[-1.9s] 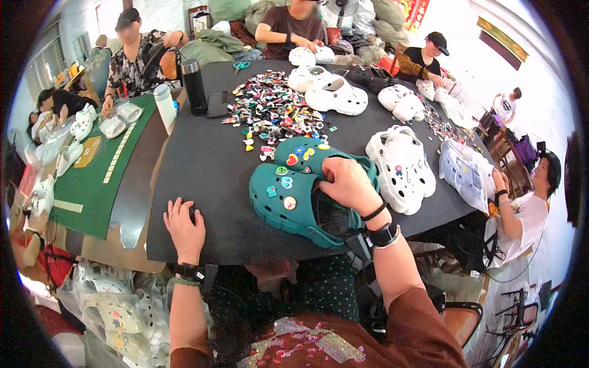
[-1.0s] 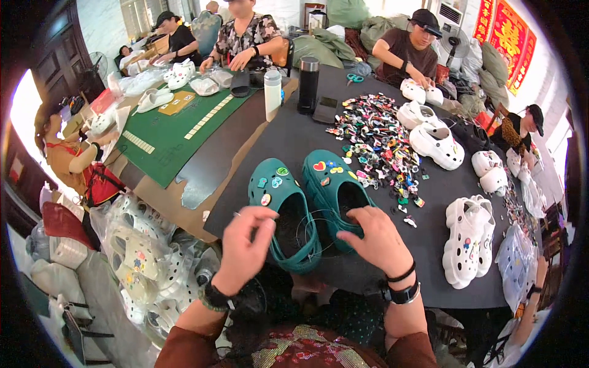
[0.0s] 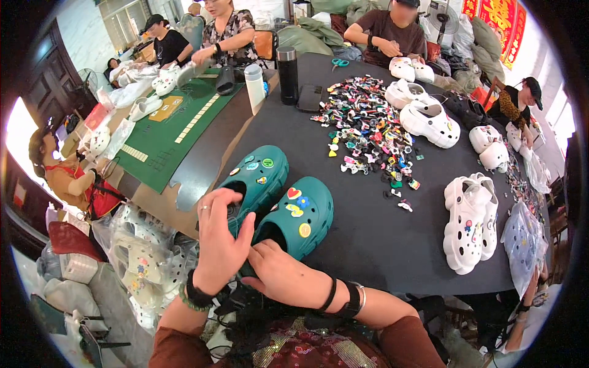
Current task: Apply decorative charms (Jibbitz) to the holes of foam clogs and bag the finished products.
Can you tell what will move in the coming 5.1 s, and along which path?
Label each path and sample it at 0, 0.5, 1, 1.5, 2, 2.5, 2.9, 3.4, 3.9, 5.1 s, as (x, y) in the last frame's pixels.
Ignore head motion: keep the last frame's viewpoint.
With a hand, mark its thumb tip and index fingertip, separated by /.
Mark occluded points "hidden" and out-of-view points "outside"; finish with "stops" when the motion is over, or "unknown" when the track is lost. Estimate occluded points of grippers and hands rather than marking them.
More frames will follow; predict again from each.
teal clog with baseball and blue charms: (248, 184) (248, 184) (248, 184) (248, 184) (248, 184) (248, 184) (248, 184) (248, 184) (248, 184) (296, 138)
teal clog with yellow charms: (293, 224) (287, 227) (289, 231) (287, 232) (292, 227) (288, 234) (288, 236) (291, 230) (269, 200) (281, 197)
red heart charm: (294, 193) (294, 193) (294, 193) (294, 193) (294, 193) (295, 199) (324, 178) (346, 160) hidden hidden
left hand: (252, 219)/(244, 197) (282, 245)/(289, 231) (296, 219)/(299, 209) (297, 222)/(300, 212) (302, 228)/(304, 214) (302, 232)/(304, 215) (303, 234)/(305, 219) (307, 227)/(307, 215) (275, 190)/(273, 196) (299, 158)/(304, 154)
right hand: (248, 281)/(248, 256) (318, 221)/(318, 193) (305, 216)/(300, 195) (300, 199)/(302, 194) (363, 170)/(364, 163) (304, 218)/(290, 194) (291, 200)/(289, 196) (348, 158)/(350, 156) (314, 221)/(310, 180) (346, 166)/(349, 132)

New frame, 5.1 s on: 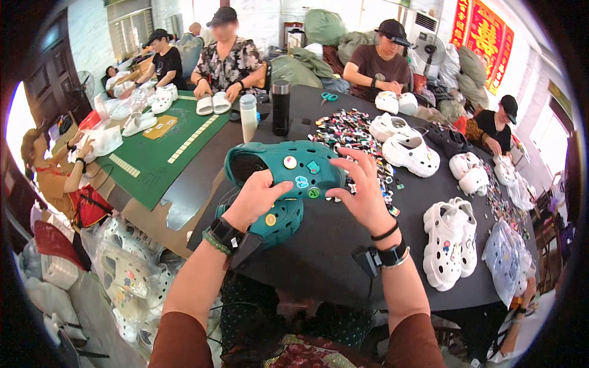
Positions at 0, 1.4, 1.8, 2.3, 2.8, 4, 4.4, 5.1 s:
teal clog with baseball and blue charms: (285, 168) (289, 165) (277, 160) (276, 159) (276, 161) (220, 187) (223, 187) (243, 185)
teal clog with yellow charms: (273, 221) (273, 221) (273, 221) (273, 221) (273, 221) (273, 221) (249, 231) (257, 229)
small turquoise charm: (313, 167) (366, 178) hidden hidden hidden hidden hidden hidden
round green charm: (314, 192) (314, 192) (314, 192) (295, 164) (362, 173) hidden hidden hidden
left hand: (288, 186)/(292, 183) (290, 170)/(295, 174) (273, 164)/(279, 166) (280, 166)/(287, 166) (272, 159)/(268, 174) (170, 224)/(179, 223) (169, 237)/(178, 234) (161, 228)/(161, 215)
right hand: (331, 195)/(334, 165) (364, 178)/(368, 176) (316, 195)/(312, 164) (304, 174)/(305, 167) (356, 177)/(359, 174) (251, 223)/(240, 198) (248, 206)/(234, 195) (258, 194)/(256, 193)

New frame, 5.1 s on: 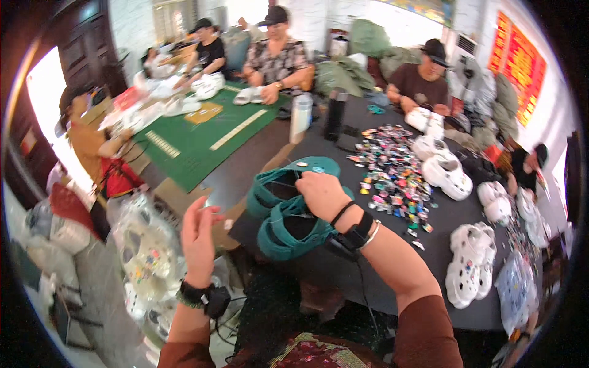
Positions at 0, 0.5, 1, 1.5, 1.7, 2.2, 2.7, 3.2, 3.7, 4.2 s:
teal clog with baseball and blue charms: (290, 181) (402, 131) (437, 136) (418, 122) stops
teal clog with yellow charms: (299, 226) (410, 167) (443, 152) (437, 130) stops
white clog with blue charm and black insole: (485, 260) (485, 260) (485, 260) (485, 260) (485, 260) (473, 229) (457, 198) (324, 194) (309, 202) (309, 202)
white clog with pink and blue charm: (465, 267) (465, 267) (465, 267) (465, 267) (465, 267) (471, 259) (462, 240) (349, 239) (329, 238) (337, 241)
left hand: (207, 212)/(208, 199) (287, 225)/(285, 209) (298, 232)/(296, 218) (297, 230)/(295, 219) (296, 228)/(295, 218) (292, 227)/(291, 217) (295, 228)/(293, 217) (252, 210)/(250, 198) (261, 212)/(258, 207) (284, 209)/(281, 204)
right hand: (307, 192)/(305, 191) (429, 147)/(427, 141) (447, 130)/(454, 138) (470, 170)/(474, 166) (481, 216)/(489, 217) (465, 237)/(472, 234) (460, 219)/(461, 217) (326, 232)/(319, 220) (329, 261)/(325, 240) (328, 276)/(329, 251)

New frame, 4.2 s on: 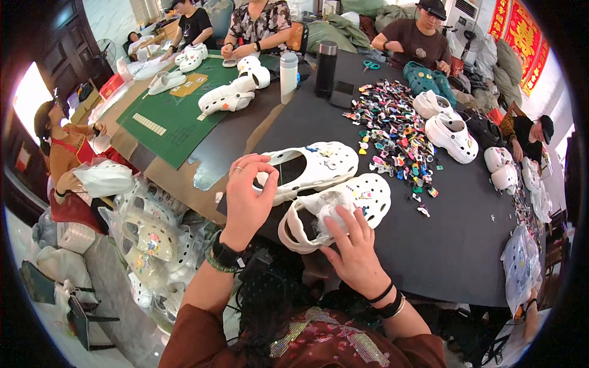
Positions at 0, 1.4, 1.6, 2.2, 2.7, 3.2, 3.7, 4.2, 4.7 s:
white clog with pink and blue charm: (336, 212) (353, 204) (353, 203) (355, 209) stops
green GOLF lettering charm: hidden hidden hidden hidden hidden (414, 195) (361, 183) (355, 188) (354, 188)
left hand: (275, 176)/(272, 171) (328, 197)/(319, 159) (331, 198)/(336, 181) (332, 200)/(339, 190) stops
right hand: (328, 249)/(329, 221) (358, 241)/(384, 206) (358, 241)/(383, 208) (366, 244)/(381, 216) (416, 213)/(420, 209) (411, 201)/(417, 194) (368, 186)/(367, 179) (358, 189)/(359, 184) (357, 187)/(357, 181)

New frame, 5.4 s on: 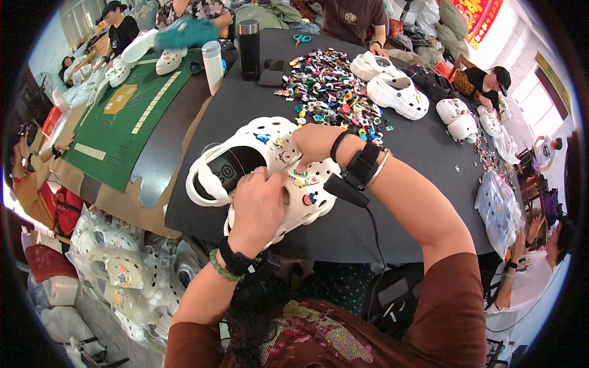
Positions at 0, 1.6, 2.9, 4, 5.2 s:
right hand: (303, 174)/(302, 151) (303, 176)/(309, 164) (301, 173)/(306, 160) (308, 169)/(305, 166) (300, 180)/(306, 150)

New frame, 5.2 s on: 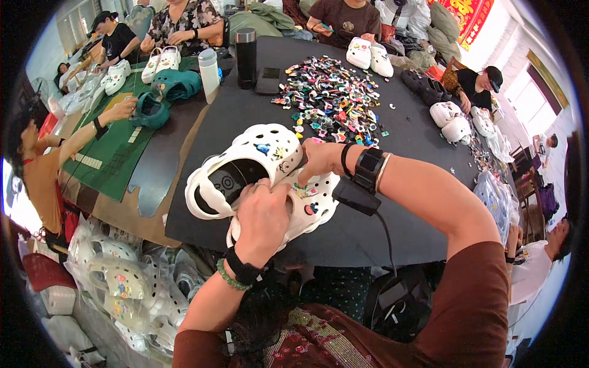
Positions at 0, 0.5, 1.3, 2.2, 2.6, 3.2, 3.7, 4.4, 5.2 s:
green and yellow charm: hidden hidden hidden hidden hidden hidden (360, 156) (329, 148) (290, 155)
right hand: (300, 188)/(304, 158) (300, 185)/(302, 156) (304, 182)/(300, 170) (308, 184)/(300, 169) (328, 168)/(325, 152) (383, 163)/(381, 160) (361, 167)/(364, 156) (332, 142)/(330, 139) (290, 152)/(287, 148)

